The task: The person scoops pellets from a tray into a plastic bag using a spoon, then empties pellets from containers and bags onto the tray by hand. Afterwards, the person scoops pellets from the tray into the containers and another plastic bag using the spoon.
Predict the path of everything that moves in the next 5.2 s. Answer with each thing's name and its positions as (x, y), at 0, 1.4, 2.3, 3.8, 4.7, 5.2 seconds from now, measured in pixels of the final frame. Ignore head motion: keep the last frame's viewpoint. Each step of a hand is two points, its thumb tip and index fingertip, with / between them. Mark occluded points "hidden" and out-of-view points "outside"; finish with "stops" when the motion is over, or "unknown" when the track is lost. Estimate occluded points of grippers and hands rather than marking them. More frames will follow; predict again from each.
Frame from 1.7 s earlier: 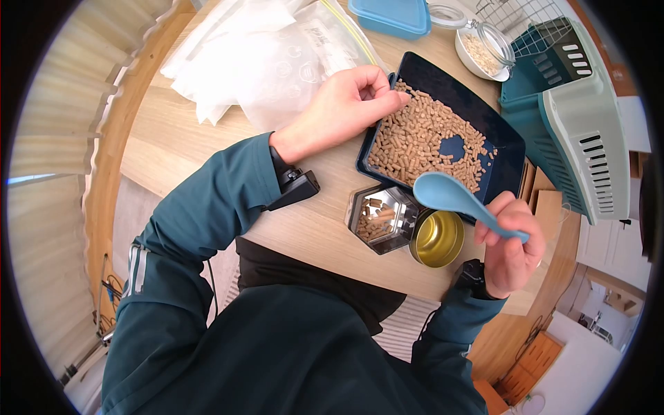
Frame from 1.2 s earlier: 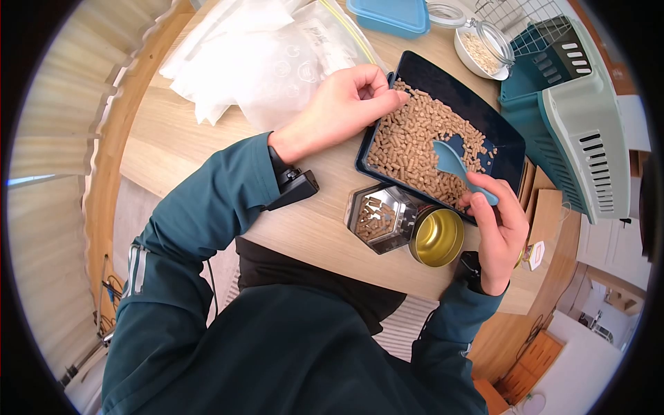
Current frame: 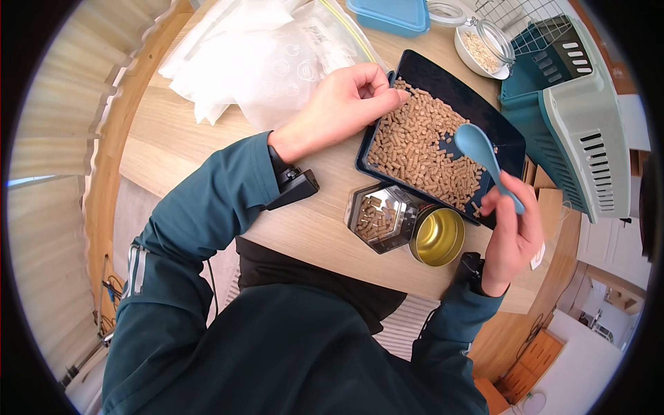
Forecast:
light blue plastic spoon: (488, 161) (472, 184) (467, 176) (469, 181) (474, 165) (489, 153)
left hand: (399, 98)/(380, 105) (399, 98)/(380, 105) (404, 98)/(378, 107) outside (415, 70)/(383, 86) (401, 85)/(386, 95)
right hand: (499, 200)/(501, 178) (520, 222)/(510, 195) (493, 193)/(487, 173) (493, 195)/(486, 177) (488, 164)/(477, 153) (516, 156)/(504, 146)

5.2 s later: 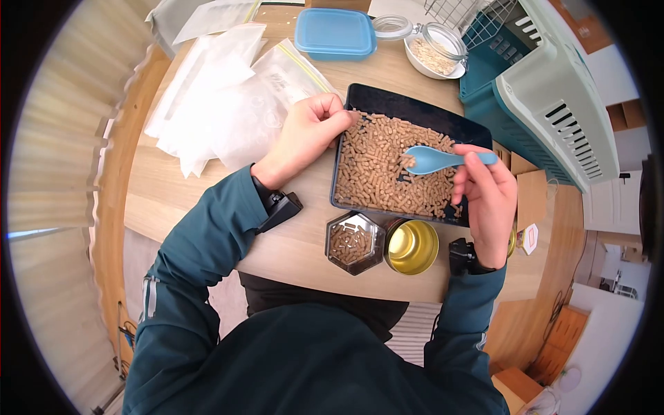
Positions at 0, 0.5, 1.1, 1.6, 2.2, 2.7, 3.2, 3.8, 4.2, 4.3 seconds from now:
light blue plastic spoon: (444, 160) (416, 219) (430, 175) (441, 157) (426, 179) (425, 178) (426, 192) (430, 162) (432, 176) (433, 173)
right hand: (471, 156)/(458, 148) (457, 234)/(443, 212) (446, 178)/(439, 169) (454, 168)/(448, 153) (444, 183)/(436, 170) (454, 180)/(441, 168) (469, 210)/(450, 187) (443, 183)/(440, 163) (456, 179)/(445, 168) (466, 174)/(451, 164)

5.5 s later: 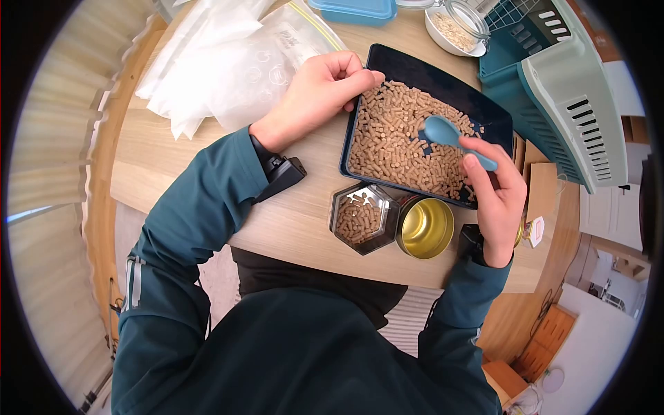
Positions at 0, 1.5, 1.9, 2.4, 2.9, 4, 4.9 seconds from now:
light blue plastic spoon: (455, 139) (456, 138) (449, 155) (461, 160) (463, 135) (458, 169) (444, 156)
right hand: (470, 158)/(469, 141) (468, 161)/(467, 141) (474, 166)/(464, 150) (504, 171)/(485, 154) (473, 157)/(473, 138) (506, 197)/(488, 170) (467, 171)/(460, 152)

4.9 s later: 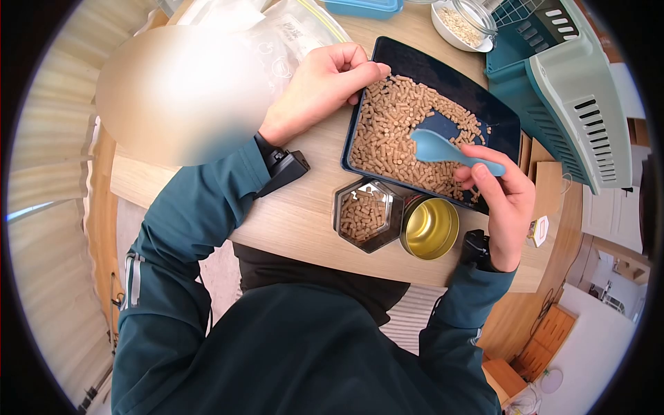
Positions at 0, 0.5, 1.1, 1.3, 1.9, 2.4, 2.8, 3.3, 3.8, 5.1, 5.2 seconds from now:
light blue plastic spoon: (451, 153) (456, 157) (472, 135) (453, 136) (454, 154) (457, 186) (458, 137) (453, 156) (466, 155) (459, 153) (460, 153)
right hand: (475, 169)/(468, 149) (495, 164)/(479, 148) (489, 165)/(486, 140) (466, 165)/(465, 142) (490, 162)/(476, 145) (510, 214)/(497, 183) (474, 161)/(473, 141) (485, 166)/(474, 148) (509, 170)/(491, 150) (500, 161)/(482, 144) (503, 161)/(485, 144)

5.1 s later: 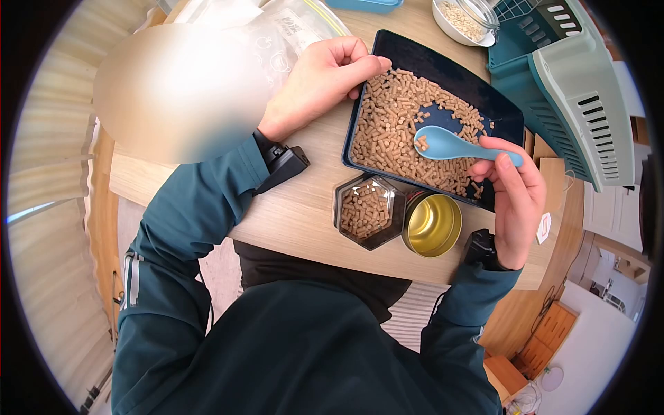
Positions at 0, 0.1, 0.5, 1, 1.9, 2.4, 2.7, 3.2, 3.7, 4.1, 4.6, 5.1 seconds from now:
light blue plastic spoon: (462, 148) (463, 149) (466, 157) (452, 143) (463, 152) (479, 127) (450, 141) (458, 149) (462, 178) (473, 141) (458, 150) (458, 153)
right hand: (504, 156)/(485, 139) (506, 157)/(488, 139) (519, 196)/(500, 162) (471, 168)/(467, 146) (506, 161)/(487, 144) (498, 160)/(494, 136) (469, 168)/(465, 145) (496, 159)/(481, 142) (521, 218)/(497, 180) (488, 155)/(486, 144) (484, 165)/(474, 147) (493, 163)/(480, 145)

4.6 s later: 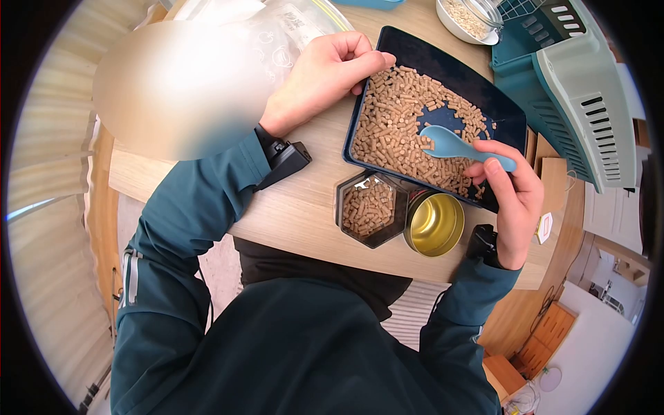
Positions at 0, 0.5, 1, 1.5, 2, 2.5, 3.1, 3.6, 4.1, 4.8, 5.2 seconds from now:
light blue plastic spoon: (462, 148) (462, 151) (463, 175) (468, 123) (458, 143) (470, 145) (462, 123) (453, 143) (468, 144) (461, 126) (455, 144)
right hand: (487, 163)/(477, 145) (497, 161)/(484, 144) (521, 204)/(500, 170) (478, 153)/(478, 131) (482, 165)/(473, 142) (513, 161)/(495, 141) (475, 157)/(473, 132) (481, 168)/(471, 142) (514, 162)/(495, 138) (475, 158)/(473, 132) (479, 167)/(471, 143)

